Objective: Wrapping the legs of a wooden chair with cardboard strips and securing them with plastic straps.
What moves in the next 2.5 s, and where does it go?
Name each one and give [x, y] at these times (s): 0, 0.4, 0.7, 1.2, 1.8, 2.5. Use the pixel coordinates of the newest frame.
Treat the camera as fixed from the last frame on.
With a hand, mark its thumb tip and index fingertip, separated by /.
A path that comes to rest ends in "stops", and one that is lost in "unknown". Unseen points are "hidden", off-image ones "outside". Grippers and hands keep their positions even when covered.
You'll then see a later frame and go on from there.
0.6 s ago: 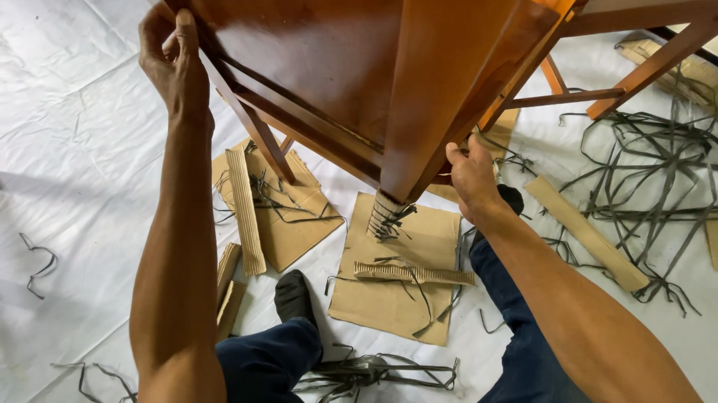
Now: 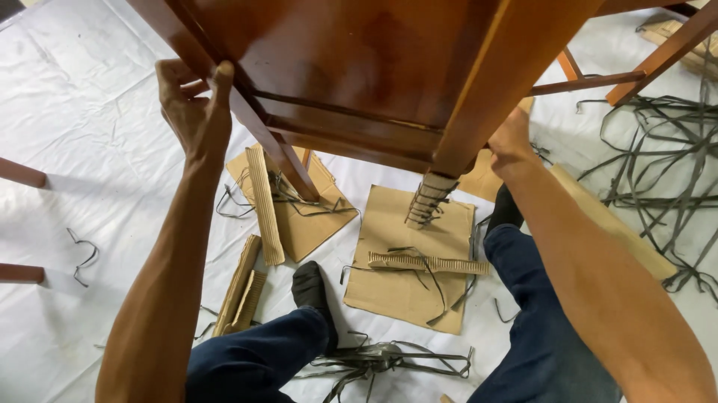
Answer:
brown wooden chair: [357, 81] [393, 80] [402, 81] [404, 85] [397, 80] [426, 83]
left hand: [232, 66]/[202, 73] [289, 79]/[250, 61] [309, 77]/[266, 65] [307, 87]/[265, 74] [267, 67]/[256, 79] [339, 98]/[314, 112]
right hand: [484, 104]/[476, 98] [538, 72]/[524, 64] [557, 71]/[542, 61] [573, 79]/[558, 60] [542, 78]/[528, 71] [570, 46]/[559, 36]

